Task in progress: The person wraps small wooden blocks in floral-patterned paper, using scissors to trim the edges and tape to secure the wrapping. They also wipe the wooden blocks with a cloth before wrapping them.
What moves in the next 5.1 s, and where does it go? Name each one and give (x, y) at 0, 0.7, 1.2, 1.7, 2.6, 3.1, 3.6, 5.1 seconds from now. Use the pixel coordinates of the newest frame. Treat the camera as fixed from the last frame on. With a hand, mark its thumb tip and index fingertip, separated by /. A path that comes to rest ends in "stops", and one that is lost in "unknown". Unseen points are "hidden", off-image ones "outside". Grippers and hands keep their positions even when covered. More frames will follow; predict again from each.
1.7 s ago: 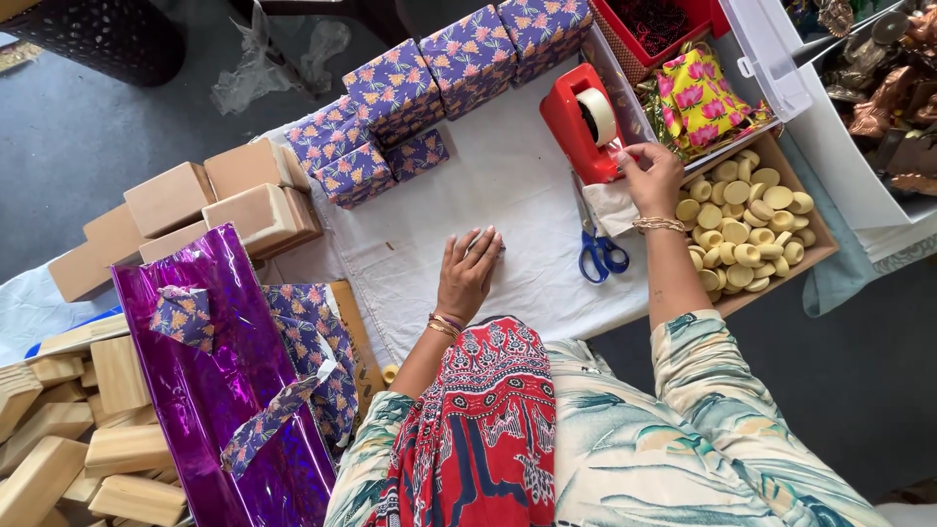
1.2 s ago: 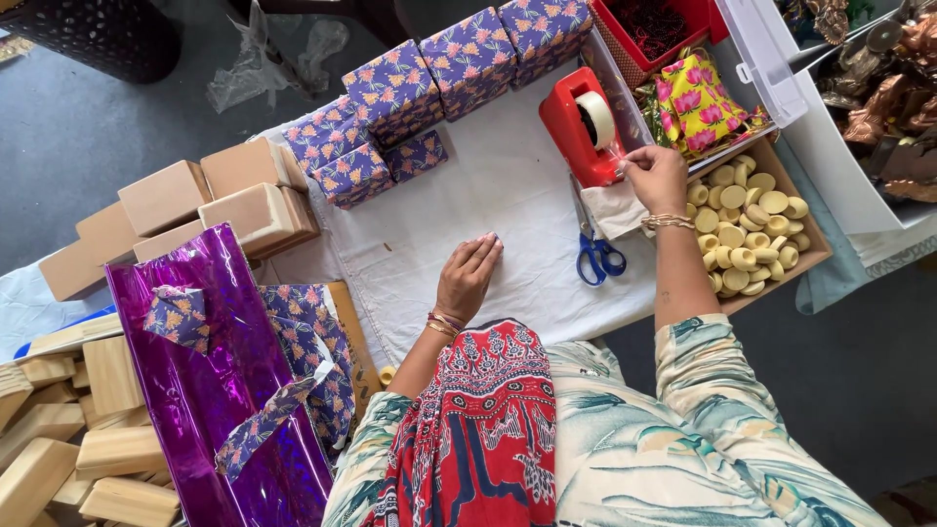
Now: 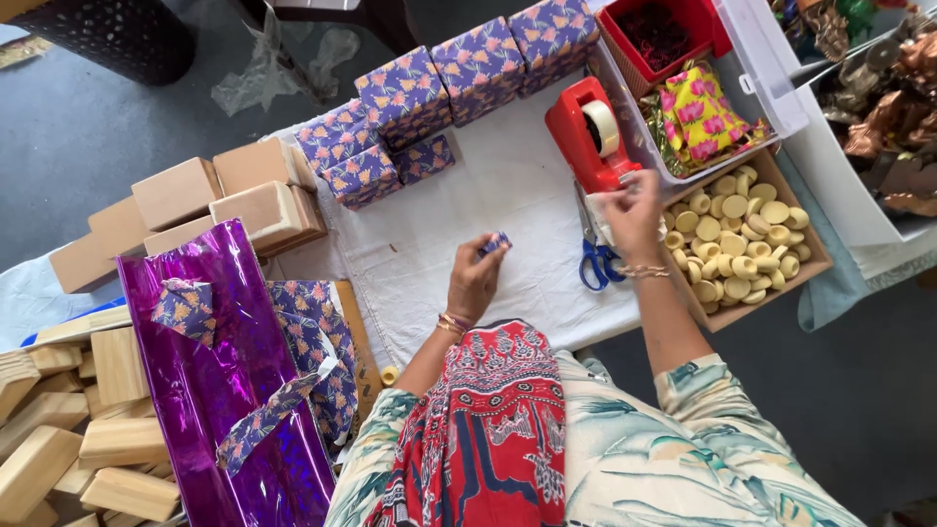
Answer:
block wrapped in floral paper: (495, 244) (497, 246) (496, 246) (490, 248) (484, 261) (466, 267) (447, 161) (415, 148)
left hand: (501, 260)/(507, 246) (498, 261)/(494, 251) (496, 262)/(492, 251) (490, 266)/(493, 249) (470, 272)/(466, 250) (439, 264)/(436, 249) (401, 275)/(388, 267) (403, 304)/(407, 299)
right hand: (599, 199)/(622, 182) (511, 252)/(513, 250) (505, 252)/(508, 250) (503, 253)/(521, 250) (503, 264)/(484, 233) (485, 252)/(481, 227) (464, 143)/(469, 146) (432, 188)/(434, 152)

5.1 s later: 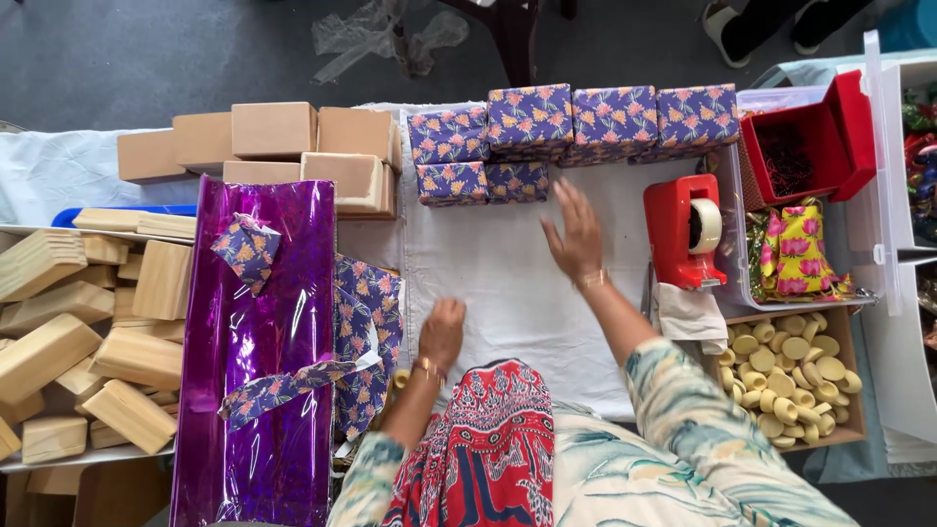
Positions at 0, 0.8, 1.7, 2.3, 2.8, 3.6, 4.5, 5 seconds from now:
white wiping cloth: (690, 315) (722, 308) (606, 306) (582, 316) (573, 300) (605, 309) (554, 258) (565, 258)
plain wooden block: (132, 416) (132, 416) (162, 365) (314, 366) (581, 355) (600, 331) (587, 273) (582, 265)
left hand: (455, 313)/(461, 309) (298, 404)/(297, 397) (220, 354)/(152, 355) (313, 355)/(244, 336) (533, 316)/(553, 287) (610, 341)/(579, 313) unknown
right hand: (540, 218)/(556, 185) (660, 283)/(670, 257) (616, 335)/(617, 309) (609, 321)/(606, 312) (570, 342)/(569, 309) (638, 309)/(602, 292) (565, 280)/(562, 259) (577, 280)/(572, 263)

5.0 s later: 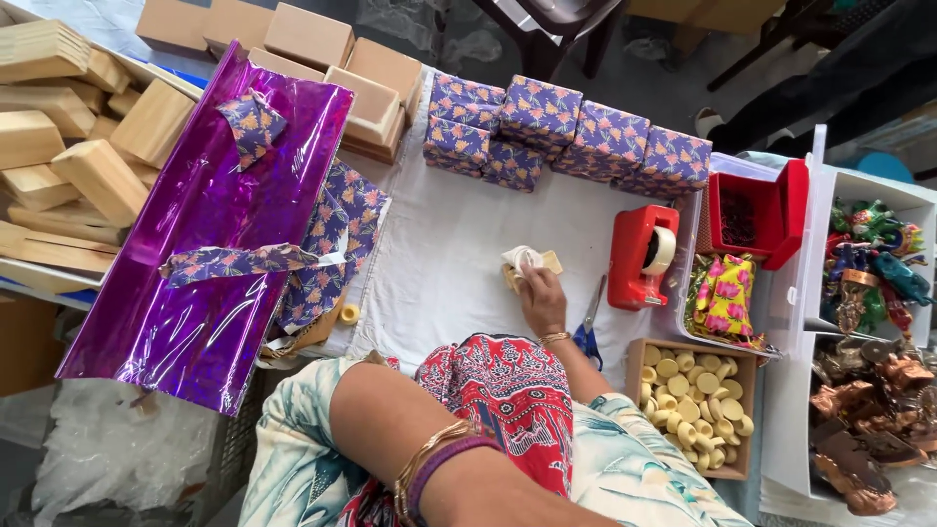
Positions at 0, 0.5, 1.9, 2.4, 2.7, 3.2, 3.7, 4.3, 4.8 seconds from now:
white wiping cloth: (521, 261) (544, 252) (555, 236) (542, 234) (556, 211) (566, 228) (560, 252) (564, 240) (559, 259)
plain wooden block: (536, 268) (521, 271) (541, 271) (546, 219) (540, 266) (538, 264) (524, 231) (535, 232) (540, 229)
right hand: (528, 279)/(528, 260) (541, 272)/(541, 257) (553, 263)/(558, 261) (539, 261)/(541, 253) (550, 255)/(554, 244) (548, 268)/(554, 246) (554, 268)/(558, 261) (555, 255)/(567, 245) (549, 249)/(552, 232)

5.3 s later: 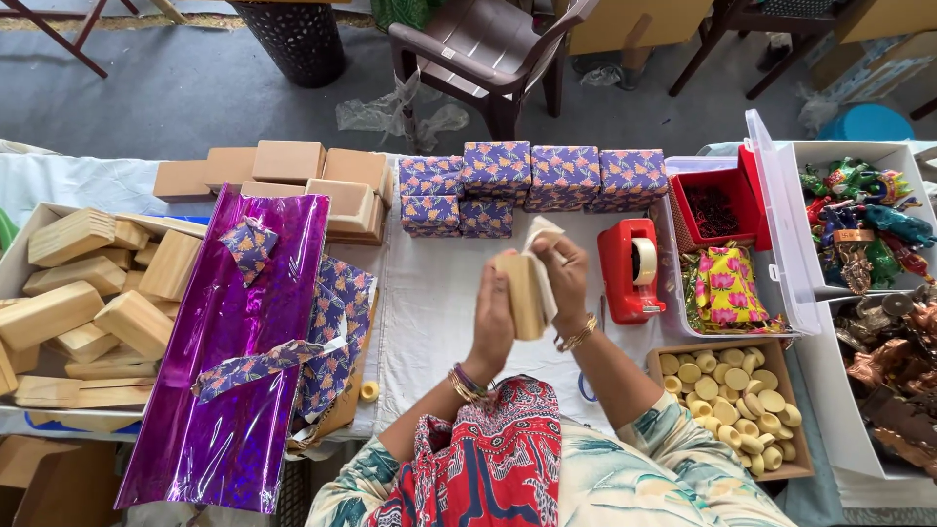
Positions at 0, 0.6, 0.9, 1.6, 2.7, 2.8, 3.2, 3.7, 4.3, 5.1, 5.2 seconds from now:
white wiping cloth: (543, 256) (532, 298) (553, 266) (515, 330) (554, 271) (531, 308) (549, 287) (525, 329) (543, 286) (550, 329) (547, 320)
plain wooden block: (520, 293) (504, 273) (527, 306) (508, 280) (531, 304) (513, 276) (525, 297) (507, 274) (507, 280) (532, 291) (528, 288)
left hand: (493, 270)/(511, 252) (479, 265)/(502, 247) (499, 284)/(520, 272) (489, 278)/(506, 269) (516, 293)/(539, 283) (502, 282)/(527, 281) (511, 290)/(535, 288) (511, 289)/(526, 263) (523, 294)/(506, 278) (537, 317)/(516, 256) (527, 350)/(517, 257)
right hand: (535, 249)/(527, 257) (522, 286)/(522, 289) (546, 257)/(534, 267) (518, 300)/(509, 305) (548, 258)/(547, 275) (529, 286)/(532, 296) (541, 274)/(543, 286) (523, 304)/(529, 304) (549, 269)/(545, 268) (539, 314)/(540, 287) (539, 308)/(543, 290)

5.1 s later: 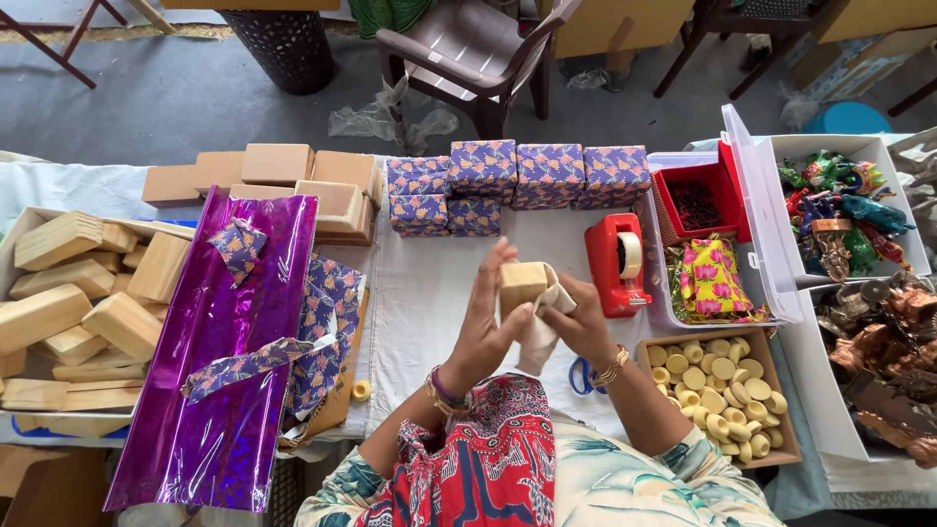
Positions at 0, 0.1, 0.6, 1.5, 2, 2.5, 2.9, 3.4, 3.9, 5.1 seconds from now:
white wiping cloth: (542, 322) (539, 314) (528, 328) (533, 327) (532, 325) (521, 319) (493, 295) (494, 296) (483, 291) (491, 284)
plain wooden block: (523, 284) (520, 282) (505, 303) (513, 300) (515, 295) (504, 299) (478, 307) stops
left hand: (527, 309)/(506, 249) (517, 339)/(506, 247) outside outside unknown
right hand: (530, 307)/(531, 280) (531, 301)/(534, 283) (518, 323)/(522, 299) (521, 322)/(527, 301) (522, 315)/(531, 299) (521, 318)/(522, 287) (495, 315)/(493, 288) (500, 290)/(499, 274) (484, 306)/(473, 287) (488, 300)/(480, 283)

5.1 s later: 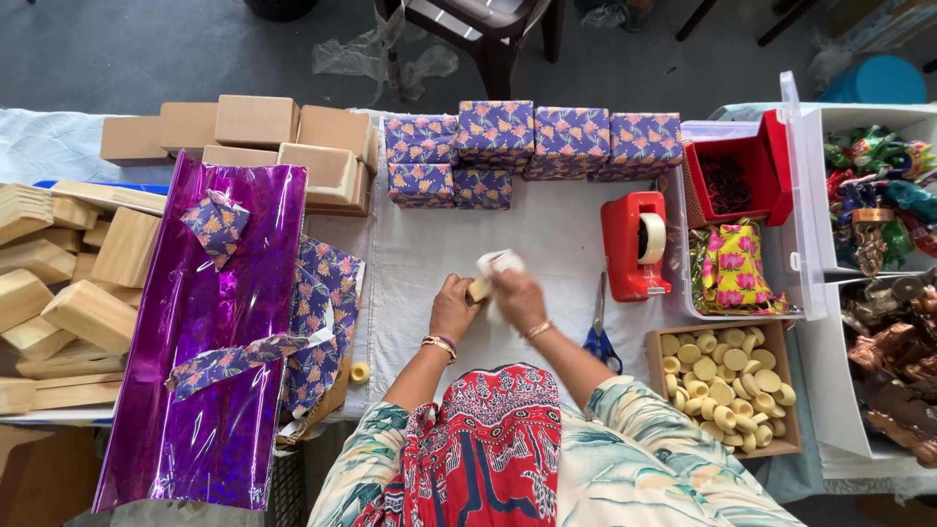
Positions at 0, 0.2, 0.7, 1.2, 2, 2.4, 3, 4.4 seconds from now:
white wiping cloth: (499, 268) (501, 271) (514, 276) (488, 280) (494, 271) (497, 263) (478, 285) (515, 283)
plain wooden block: (479, 290) (479, 293) (491, 285) (501, 280) (476, 281) (478, 277) (485, 271) (487, 280)
right hand: (496, 284)/(488, 266) (497, 288)/(488, 276) (524, 274)/(522, 267) (496, 292)/(487, 278) (491, 293)/(481, 276) (493, 285)/(479, 271) (492, 295)/(485, 290) (522, 279)/(513, 259)

